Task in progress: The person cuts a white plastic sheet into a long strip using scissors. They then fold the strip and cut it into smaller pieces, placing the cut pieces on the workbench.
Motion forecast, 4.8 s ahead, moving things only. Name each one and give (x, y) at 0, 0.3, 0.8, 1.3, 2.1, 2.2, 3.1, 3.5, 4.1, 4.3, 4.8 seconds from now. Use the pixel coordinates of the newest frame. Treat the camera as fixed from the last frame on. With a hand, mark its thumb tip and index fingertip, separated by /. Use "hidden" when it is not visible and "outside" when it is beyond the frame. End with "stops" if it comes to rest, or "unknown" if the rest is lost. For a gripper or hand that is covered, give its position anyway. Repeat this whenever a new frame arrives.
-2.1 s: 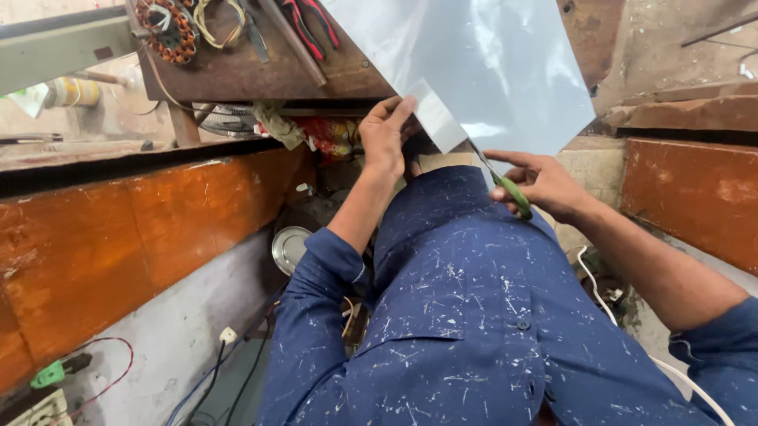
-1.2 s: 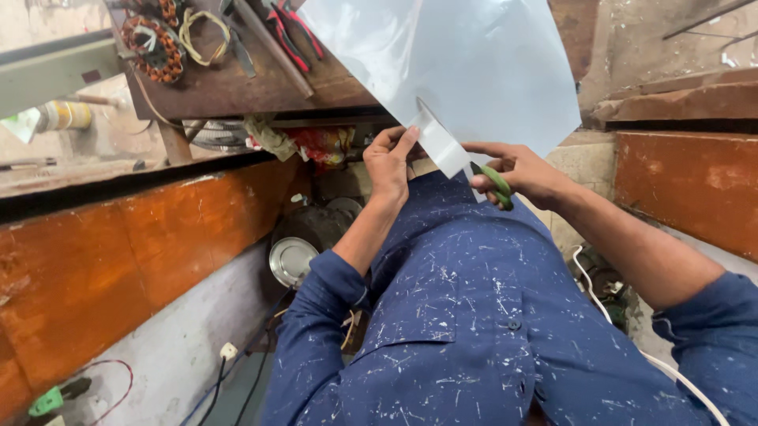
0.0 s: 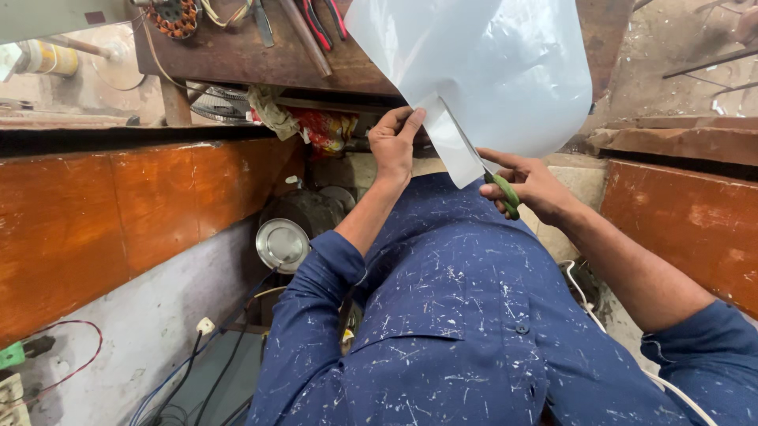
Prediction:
green-handled scissors: (491, 178) (491, 181) (486, 174) (495, 188) (501, 181) (501, 174) (495, 166) (489, 174) (478, 168) (480, 165) (493, 168)
large white plastic sheet: (480, 69) (479, 70) (474, 66) (479, 67) (485, 55) (478, 54) (473, 48) (471, 47) (462, 53) (466, 52) (476, 48)
left hand: (420, 112)/(421, 109) (419, 111)/(420, 109) (422, 121)/(423, 120) (428, 126)/(428, 129) (417, 93)/(416, 91) (418, 98)/(416, 95) (418, 107)/(418, 106) (417, 103)/(417, 101) (399, 92)/(400, 92) stops
right hand: (483, 194)/(478, 150) (483, 199)/(477, 153) (476, 189)/(468, 144) (478, 188)/(468, 141) (484, 191)/(477, 145) (482, 184)/(473, 139) (479, 171)/(463, 126) (473, 174)/(465, 131) (470, 184)/(460, 137) (473, 184)/(462, 137) (472, 167)/(459, 126)

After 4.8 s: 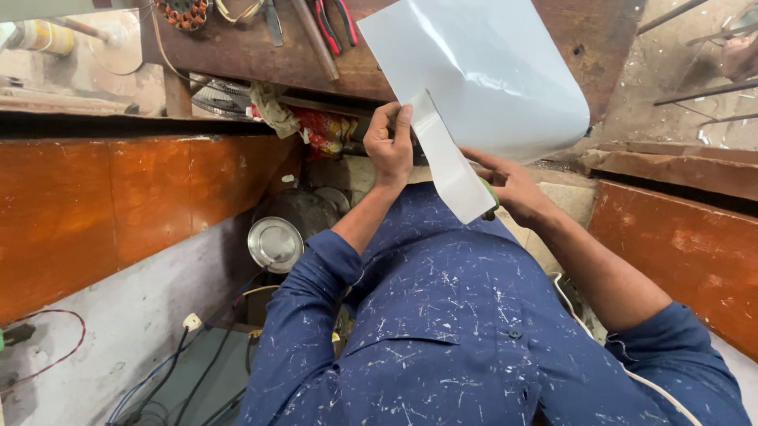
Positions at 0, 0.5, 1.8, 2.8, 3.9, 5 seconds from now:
green-handled scissors: (488, 193) (480, 202) (479, 198) (458, 184) (463, 172) (446, 155)
large white plastic sheet: (483, 77) (481, 76) (487, 82) (482, 92) (489, 99) (493, 105)
left hand: (407, 108)/(406, 108) (406, 107)/(406, 107) (407, 100)/(408, 98) (393, 91)/(393, 90) (391, 95)/(388, 92) (402, 107)/(404, 106)
right hand: (469, 189)/(458, 148) (466, 201)/(460, 158) (466, 197)/(463, 152) (448, 186)/(444, 141) (447, 177)/(439, 135) (445, 173)/(441, 133)

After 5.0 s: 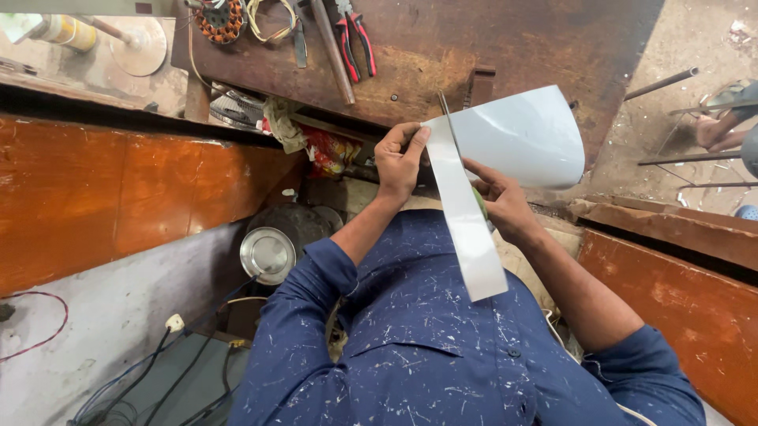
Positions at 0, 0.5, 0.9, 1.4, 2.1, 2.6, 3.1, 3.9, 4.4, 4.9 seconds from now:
green-handled scissors: (469, 183) (453, 152) (470, 188) (528, 115) (528, 115) (528, 115) (528, 115) (557, 120) (546, 167) (480, 267)
large white plastic sheet: (515, 138) (516, 143) (524, 154) (422, 165) (348, 172) hidden hidden hidden hidden hidden
long white plastic strip: hidden (463, 231) (457, 225) (431, 240) (294, 313) (341, 222) (402, 163) (367, 163) (368, 196) (394, 191)
left hand: (425, 130)/(426, 129) (421, 140)/(425, 141) (419, 149)/(425, 148) (389, 181)/(396, 176) (259, 252)/(266, 243) (299, 151)/(305, 153) (399, 98)/(404, 93) (374, 139)/(379, 140) (398, 150)/(400, 145) (420, 159)/(422, 150)
right hand: (460, 198)/(460, 159) (453, 215)/(454, 171) (465, 209)/(472, 163) (450, 194)/(464, 147) (368, 131)/(368, 135) (348, 146)/(338, 147) (434, 113)/(435, 104) (542, 137)/(565, 121) (521, 159)/(528, 129) (431, 275)/(446, 193)

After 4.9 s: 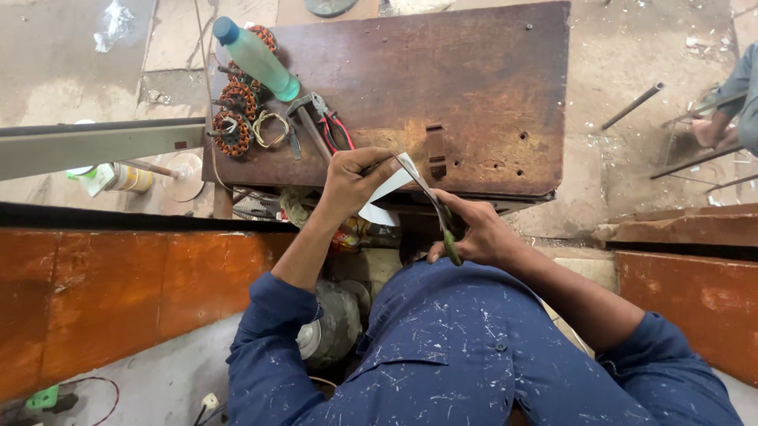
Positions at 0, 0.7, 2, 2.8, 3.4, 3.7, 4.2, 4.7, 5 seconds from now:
green-handled scissors: (441, 215) (439, 211) (502, 150) stops
long white plastic strip: (381, 194) (388, 203) (435, 240) (447, 219) (438, 225) (457, 238) (456, 239) (444, 235) (445, 236)
left hand: (396, 162)/(398, 157) (405, 172)/(408, 167) (408, 213)/(408, 207) (428, 198)/(430, 188) (427, 211)/(423, 199) (424, 203)/(424, 196) (427, 199)/(425, 189) (429, 185)/(423, 181) (430, 186)/(426, 181)
right hand: (427, 260)/(426, 188) (428, 262)/(428, 184) (413, 206)/(409, 195) (444, 201)/(442, 189) (440, 208)/(442, 197) (440, 209)/(438, 197) (436, 200)/(438, 188) (433, 192)/(439, 180) (441, 191)/(438, 182)

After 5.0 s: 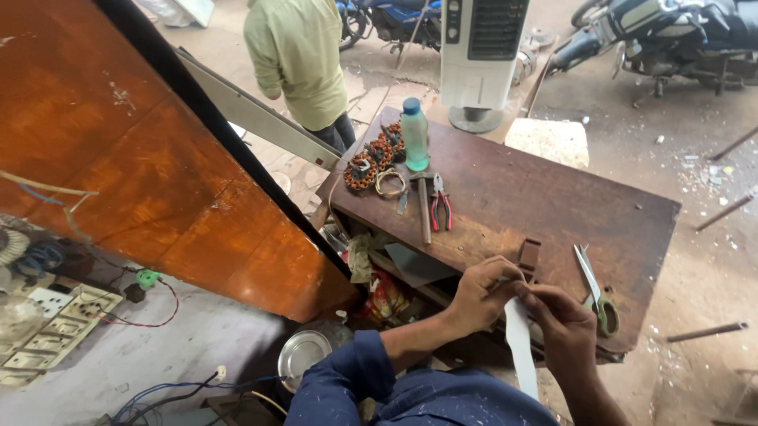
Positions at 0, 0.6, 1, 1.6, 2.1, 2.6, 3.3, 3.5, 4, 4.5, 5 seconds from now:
long white plastic strip: (519, 337) (519, 326) (518, 317) (527, 318) (519, 317) (521, 311) (511, 304) (499, 305) (509, 305) (518, 304) (517, 303)
left hand: (523, 288)/(522, 282) (528, 285)/(525, 278) (529, 279)/(525, 273) (527, 275)/(525, 270) (526, 277)/(522, 275) (524, 278)/(519, 276) (514, 275)/(512, 277) (510, 273)/(507, 274) (508, 265)/(508, 272) (517, 264)/(515, 263) (519, 267)/(518, 268)
right hand: (528, 297)/(526, 289) (529, 288)/(533, 286) (531, 283)/(535, 281) (531, 284)/(535, 280) (528, 286)/(530, 283) (526, 286)/(530, 284) (523, 287)/(521, 283) (517, 287)/(512, 281) (516, 280)/(514, 275) (526, 272)/(527, 268) (527, 276)/(526, 274)

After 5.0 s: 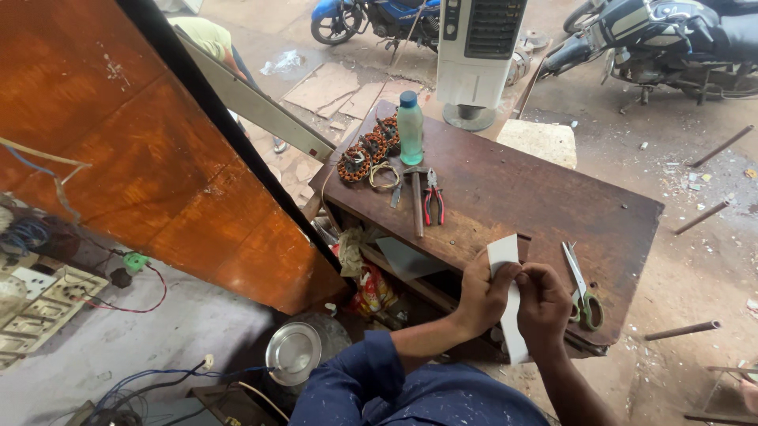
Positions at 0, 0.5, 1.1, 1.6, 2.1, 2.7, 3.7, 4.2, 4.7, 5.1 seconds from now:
long white plastic strip: (510, 299) (509, 289) (501, 284) (497, 283) (495, 291) (486, 282) (492, 281) (481, 264) (449, 224) (438, 213)
left hand: (514, 264)/(513, 265) (510, 261)/(510, 255) (502, 255)/(503, 265) (495, 256)/(497, 268) (489, 256)/(490, 264) (482, 255)/(485, 262) (487, 251)/(489, 258) (480, 244)/(484, 253) (468, 238)/(474, 248) (457, 233)/(461, 247)
right hand: (521, 274)/(520, 271) (518, 268)/(519, 265) (508, 269)/(507, 266) (503, 269)/(502, 266) (498, 270)/(497, 268) (494, 269)/(495, 268) (496, 264)/(497, 261) (492, 257)/(491, 255) (483, 250)/(482, 248) (470, 249)/(471, 245)

